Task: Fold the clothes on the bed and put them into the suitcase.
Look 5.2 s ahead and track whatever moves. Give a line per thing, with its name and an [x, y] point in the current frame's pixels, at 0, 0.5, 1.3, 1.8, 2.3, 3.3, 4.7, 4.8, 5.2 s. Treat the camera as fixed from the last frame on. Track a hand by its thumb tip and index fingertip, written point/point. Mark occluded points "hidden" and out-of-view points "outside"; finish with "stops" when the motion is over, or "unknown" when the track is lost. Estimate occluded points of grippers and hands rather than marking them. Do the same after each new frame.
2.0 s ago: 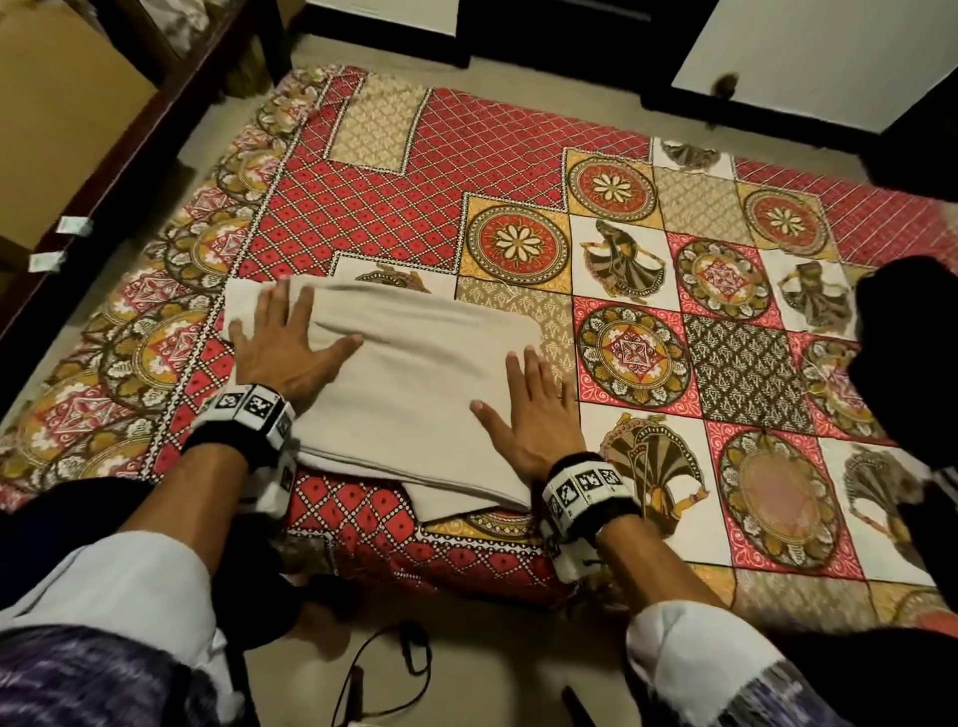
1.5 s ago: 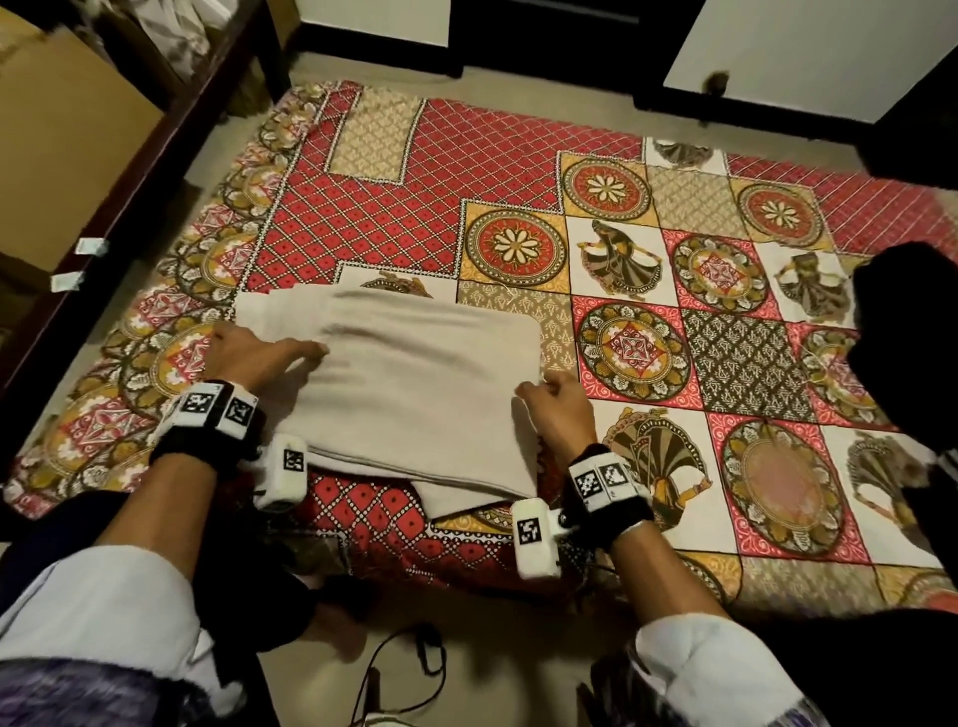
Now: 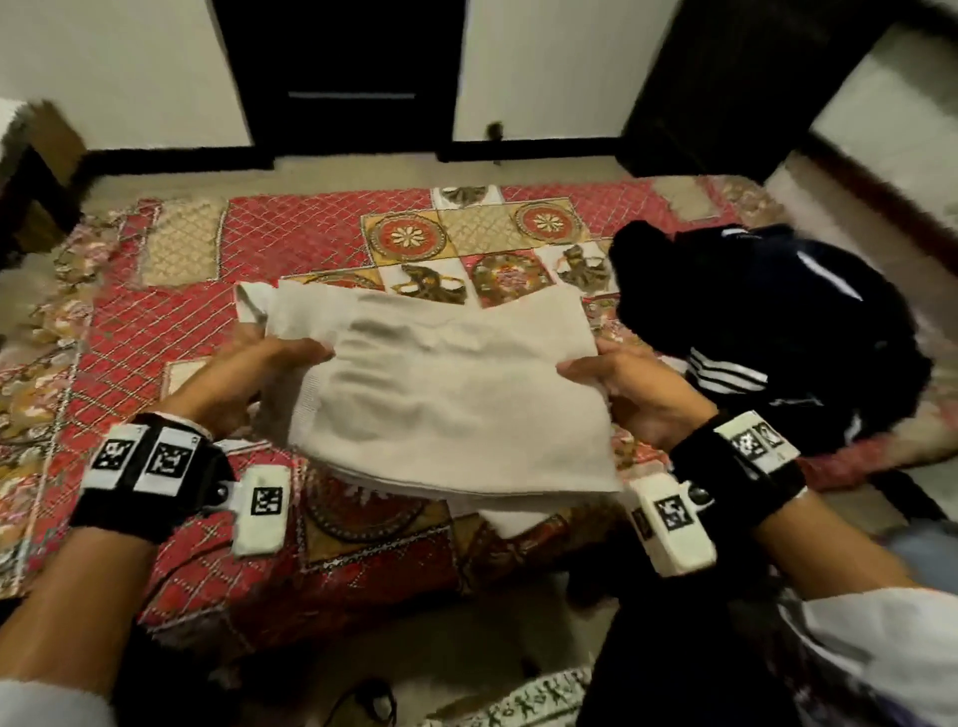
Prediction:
folded light beige garment: [446, 393] [917, 496] outside outside [772, 719] hidden hidden hidden hidden
navy track pants with white stripes: [763, 330] [763, 330] [763, 330] [763, 330] [763, 330] [763, 330] [720, 194] [676, 153] [661, 9]
left hand: [334, 353]/[330, 340] [791, 382]/[783, 357] outside/[917, 619] [780, 630]/[755, 601] [757, 610]/[729, 607] outside outside outside outside
right hand: [560, 375]/[547, 352] outside outside outside outside [879, 627]/[862, 626] outside outside unknown

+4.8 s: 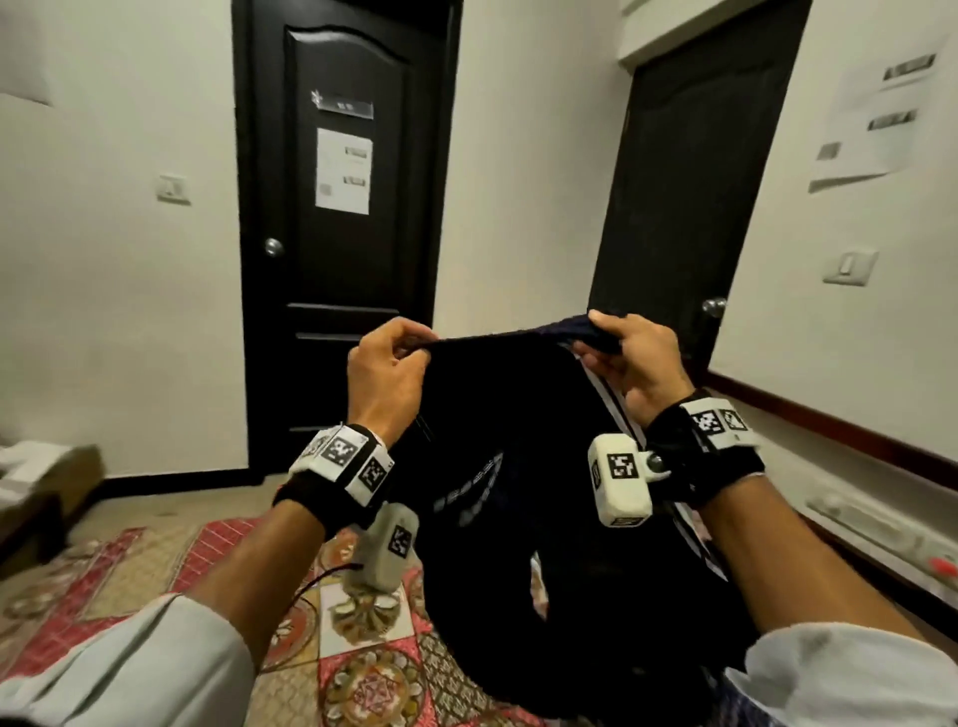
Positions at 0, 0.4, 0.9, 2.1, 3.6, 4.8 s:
navy track pants with white stripes: [524, 495] [491, 419] [328, 474] [335, 598] [378, 697] outside
left hand: [424, 357]/[438, 341] [317, 331]/[325, 343] [113, 228]/[130, 239] [265, 554]/[277, 551] outside outside
right hand: [591, 317]/[599, 320] [526, 181]/[530, 180] [413, 268]/[416, 259] outside/[347, 642] [404, 642]/[402, 614] [449, 646]/[433, 651]

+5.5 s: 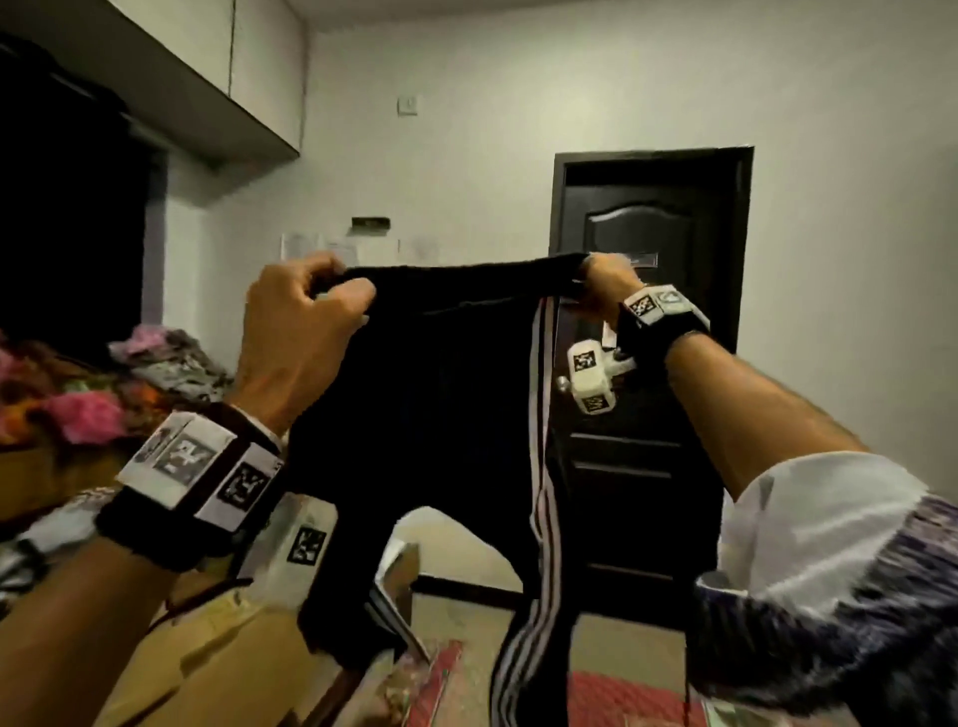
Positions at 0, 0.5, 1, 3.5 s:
navy track pants with white stripes: [442, 435] outside outside outside
left hand: [362, 282]/[364, 309] outside outside outside
right hand: [579, 269]/[567, 274] [751, 673]/[732, 670] outside outside

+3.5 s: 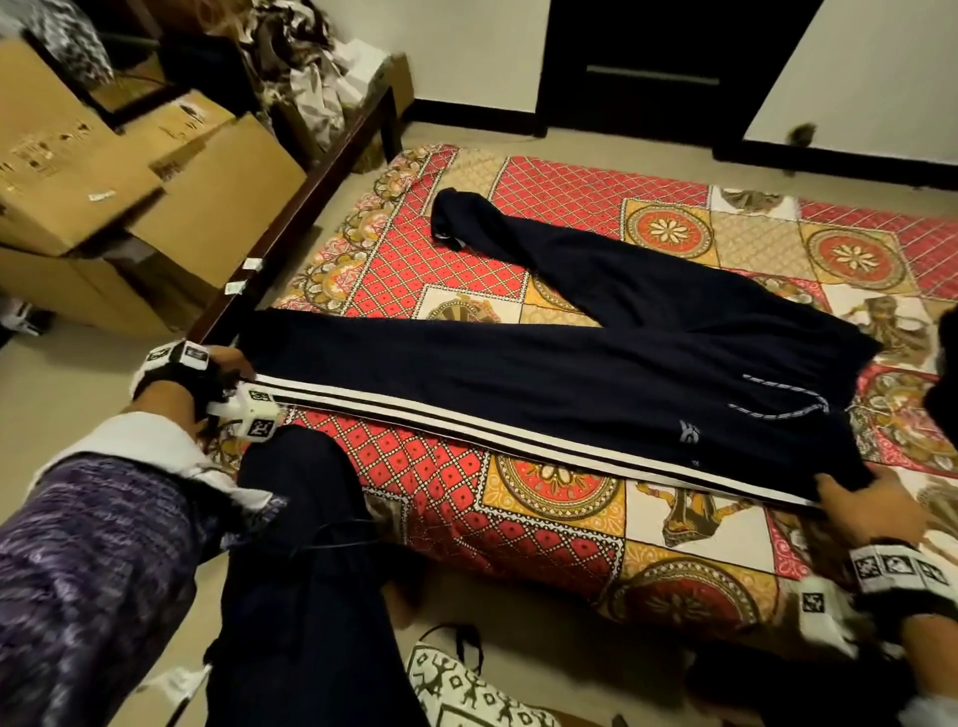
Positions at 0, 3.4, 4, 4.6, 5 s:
navy track pants with white stripes: [614, 367] [645, 356] [678, 361] [693, 351] [681, 349]
left hand: [249, 378]/[244, 378] [285, 339]/[250, 325] [641, 338]/[642, 323] [666, 301]/[657, 294] [685, 332]/[688, 302]
right hand: [810, 473]/[850, 490] [875, 461]/[891, 446] [690, 463]/[689, 441] [703, 460]/[694, 454] [730, 427]/[729, 431]

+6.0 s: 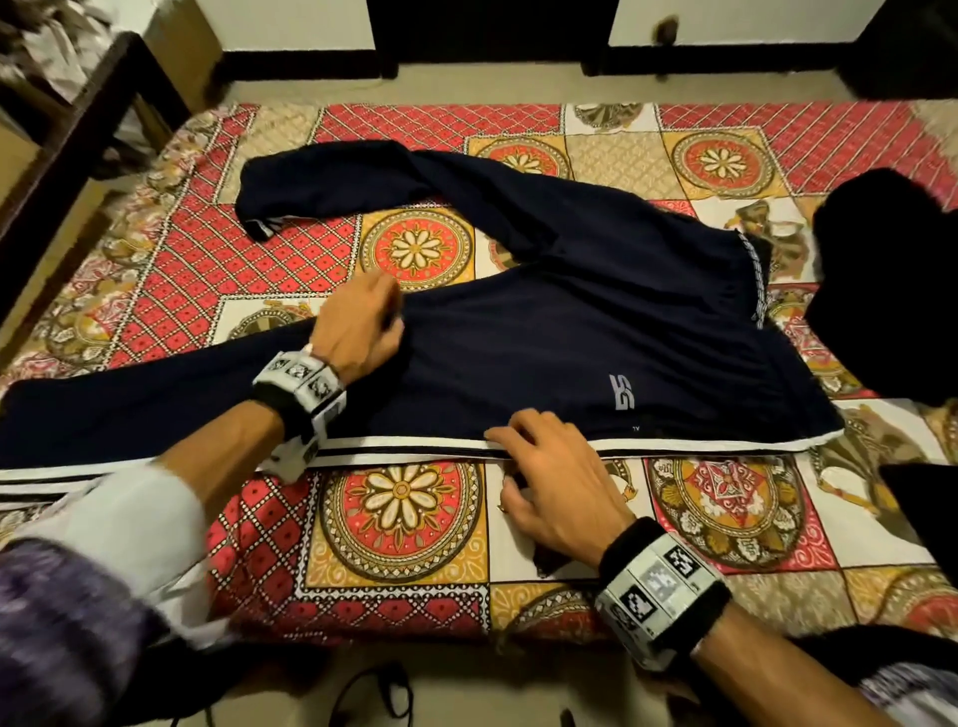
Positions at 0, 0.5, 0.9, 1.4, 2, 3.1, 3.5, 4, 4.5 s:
navy track pants with white stripes: [501, 330] [483, 338] [472, 349] [459, 344] [484, 340] [500, 322] [506, 320] [475, 354] [495, 368]
left hand: [398, 324]/[392, 310] [329, 460]/[318, 458] [146, 402]/[87, 375] [135, 392]/[58, 379] [272, 429]/[241, 356] [457, 452]/[450, 393] [459, 446]/[451, 387] [467, 398]/[457, 343] [536, 357]/[536, 339]
right hand: [510, 486]/[496, 445] [507, 498]/[493, 459] [400, 524]/[392, 471] [418, 500]/[423, 462] [723, 431]/[754, 396] [699, 228]/[712, 229] [695, 236]/[696, 228] [661, 427]/[685, 407] [661, 411]/[670, 390]

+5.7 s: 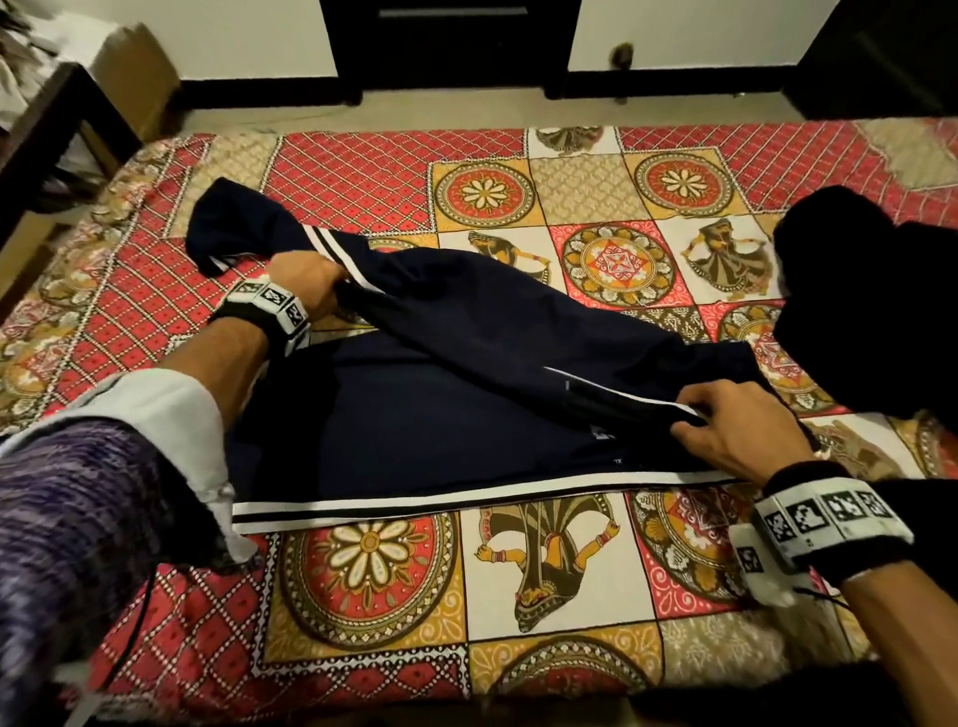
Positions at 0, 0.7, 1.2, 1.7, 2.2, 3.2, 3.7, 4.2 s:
navy track pants with white stripes: [449, 382] [397, 421] [402, 417] [362, 416] [350, 423] [344, 425] [305, 439] [222, 449]
left hand: [341, 294]/[338, 285] [113, 420]/[123, 400] [157, 359]/[98, 355] outside [82, 364]/[59, 342] [27, 320]/[10, 326] unknown
right hand: [675, 425]/[680, 420] [712, 439]/[708, 424] [497, 465]/[493, 424] [272, 481]/[274, 450] [262, 476]/[267, 476] [282, 477]/[280, 443] [264, 425]/[290, 365] [212, 390]/[263, 322]

